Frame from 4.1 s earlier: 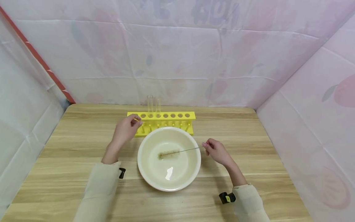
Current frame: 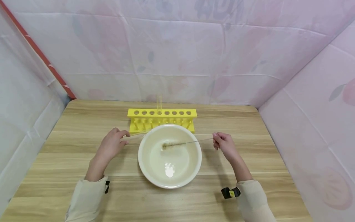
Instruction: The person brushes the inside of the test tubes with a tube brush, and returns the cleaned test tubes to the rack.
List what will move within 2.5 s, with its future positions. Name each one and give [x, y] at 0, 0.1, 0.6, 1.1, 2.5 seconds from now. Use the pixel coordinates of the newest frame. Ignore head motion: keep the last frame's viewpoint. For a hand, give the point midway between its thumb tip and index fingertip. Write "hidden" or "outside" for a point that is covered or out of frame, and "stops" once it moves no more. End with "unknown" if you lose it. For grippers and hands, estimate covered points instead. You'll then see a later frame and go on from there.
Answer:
wire-handled tube brush: [188, 142] [189, 140] [190, 132] [188, 133] [182, 133]
clear glass test tube: [126, 138] [127, 138] [128, 139] [131, 139] [137, 138]
left hand: [132, 141] [132, 141] [134, 140] [139, 140] [147, 140]
right hand: [220, 139] [222, 137] [224, 133] [222, 132] [215, 131]

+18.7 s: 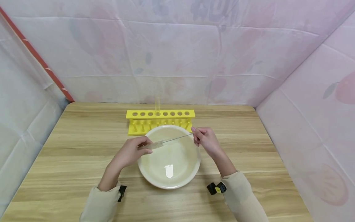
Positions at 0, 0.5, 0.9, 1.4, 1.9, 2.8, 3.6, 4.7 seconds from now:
wire-handled tube brush: [167, 141] [169, 141] [169, 141] [172, 141] [175, 140] [196, 135] [190, 137] [180, 142]
clear glass test tube: [140, 148] [139, 148] [136, 150] [134, 149] [131, 150] [115, 153] [123, 151] [130, 151]
left hand: [156, 150] [154, 150] [153, 152] [150, 152] [147, 152] [130, 152] [137, 152] [142, 151]
right hand: [200, 135] [204, 136] [205, 135] [208, 135] [213, 133] [232, 134] [227, 135] [217, 137]

